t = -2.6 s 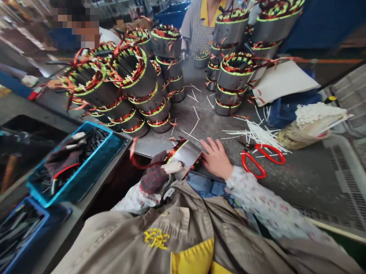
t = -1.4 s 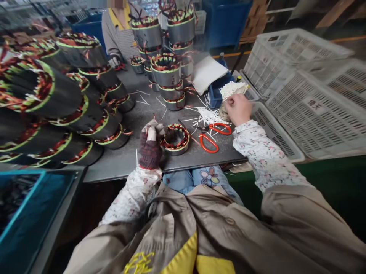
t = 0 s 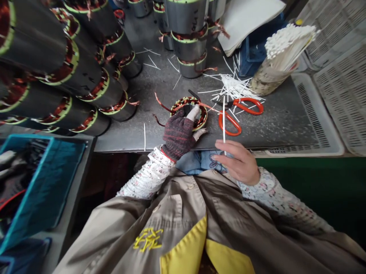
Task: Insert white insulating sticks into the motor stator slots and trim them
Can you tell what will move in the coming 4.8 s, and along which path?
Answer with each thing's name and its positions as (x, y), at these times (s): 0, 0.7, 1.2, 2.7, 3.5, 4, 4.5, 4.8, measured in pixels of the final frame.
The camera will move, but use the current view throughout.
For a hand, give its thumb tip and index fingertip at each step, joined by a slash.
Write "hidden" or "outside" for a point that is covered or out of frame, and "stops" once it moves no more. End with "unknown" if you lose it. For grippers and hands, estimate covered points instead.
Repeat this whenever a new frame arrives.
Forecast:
white insulating stick: (224, 126) (216, 134) (216, 138) (209, 124) hidden hidden hidden hidden
left hand: (206, 131)/(199, 107) (206, 132)/(198, 106) (205, 131)/(199, 106) (206, 128)/(205, 123) (192, 132)/(194, 128) (185, 123)/(185, 127) (196, 130)/(195, 125) (198, 128)/(196, 123)
right hand: (222, 160)/(211, 159) (229, 155)/(217, 155) (231, 155)/(221, 157) (214, 129)/(211, 138) (195, 133)/(194, 126) (199, 125)/(200, 126) (270, 65)/(268, 67) (264, 66)/(265, 63)

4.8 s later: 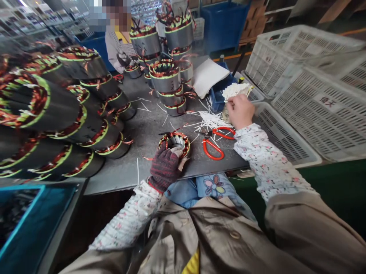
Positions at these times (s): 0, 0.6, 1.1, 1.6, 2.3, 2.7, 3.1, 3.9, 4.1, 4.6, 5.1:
white insulating stick: hidden (248, 103) (196, 159) (190, 155) (189, 152) (188, 153) (190, 154) (176, 135) (173, 131) hidden hidden
left hand: (186, 158)/(183, 154) (187, 156)/(183, 147) (189, 156)/(181, 140) (185, 153)/(177, 136) (185, 152)/(187, 149) (185, 154)/(187, 149) (185, 153)/(185, 150) (191, 156)/(188, 156) (191, 157)/(189, 152) (170, 157)/(173, 155) (179, 160)/(179, 159)
right hand: (228, 106)/(227, 103) (254, 103)/(256, 102) (211, 176)/(208, 179) (193, 156)/(194, 159) (191, 152)/(195, 159) (185, 152)/(193, 157) (192, 156)/(197, 166) (178, 128)/(183, 135) (178, 125)/(180, 133) (190, 160)/(180, 156) (231, 105)/(232, 103)

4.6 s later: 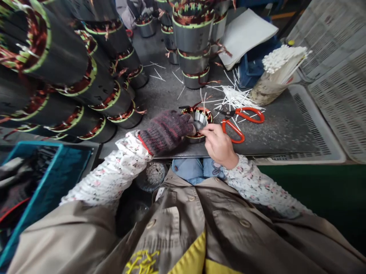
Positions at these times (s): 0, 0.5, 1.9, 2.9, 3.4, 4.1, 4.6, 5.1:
red-handled scissors: (237, 121) (237, 121) (237, 121) (237, 121) (237, 121) (240, 127) (235, 130) (229, 139)
white insulating stick: hidden hidden (207, 133) (218, 131) hidden hidden hidden hidden
left hand: (185, 133)/(188, 131) (196, 137)/(196, 136) (201, 133)/(202, 123) (209, 136)/(208, 131) (212, 142)/(207, 138) (205, 143)/(196, 127) (201, 144)/(192, 134) (203, 144)/(195, 130)
right hand: (207, 139)/(196, 133) (265, 80)/(269, 77) (211, 133)/(208, 138) (226, 133)/(224, 140) (212, 116)/(219, 123) (239, 125)/(234, 115) (223, 127)/(221, 114) (224, 142)/(218, 129)

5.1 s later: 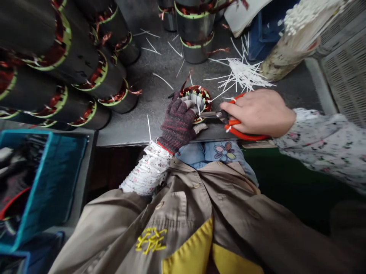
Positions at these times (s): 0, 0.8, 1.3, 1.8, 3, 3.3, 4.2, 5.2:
copper-wound motor stator: (194, 104) (168, 87) (147, 74) stops
copper-wound motor stator: (196, 2) outside outside hidden (198, 105) (199, 104) (198, 104) (204, 106)
red-handled scissors: (236, 119) (250, 97) stops
white insulating stick: hidden hidden hidden hidden (224, 129) (219, 114) (218, 116) hidden
left hand: (206, 126)/(198, 111) outside outside unknown
right hand: (229, 123)/(224, 108) (244, 115)/(240, 113) (244, 113)/(240, 112) (276, 78)/(270, 80) (238, 140)/(234, 148) (222, 114)/(220, 124) (221, 115)/(228, 129) (207, 125)/(211, 121)

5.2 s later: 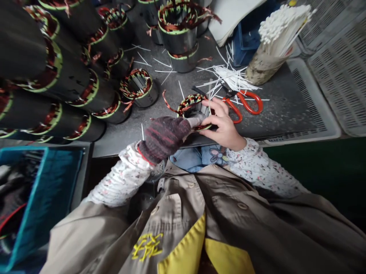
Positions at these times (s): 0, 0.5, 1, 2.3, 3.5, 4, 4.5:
white insulating stick: hidden hidden hidden (213, 124) (206, 122) (214, 124) hidden
left hand: (187, 129)/(192, 123) (192, 133)/(197, 132) (202, 127)/(199, 123) (207, 127)/(201, 101) (205, 121)/(205, 116) (205, 123)/(207, 119) (214, 128)/(210, 127)

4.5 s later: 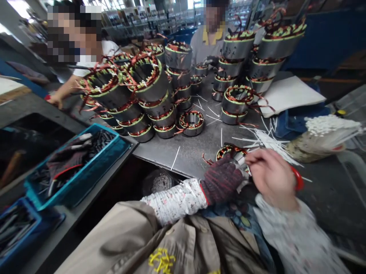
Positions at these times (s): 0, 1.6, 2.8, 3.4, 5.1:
white insulating stick: hidden hidden (255, 188) (243, 177) (255, 183)
left hand: (244, 180)/(239, 178) (239, 177)/(235, 173) (239, 180)/(240, 157) (240, 179)/(240, 154) (241, 178)/(235, 170)
right hand: (261, 153)/(258, 164) (310, 136)/(310, 135) (270, 208)/(258, 207) (247, 183)/(245, 189) (257, 191)/(253, 196)

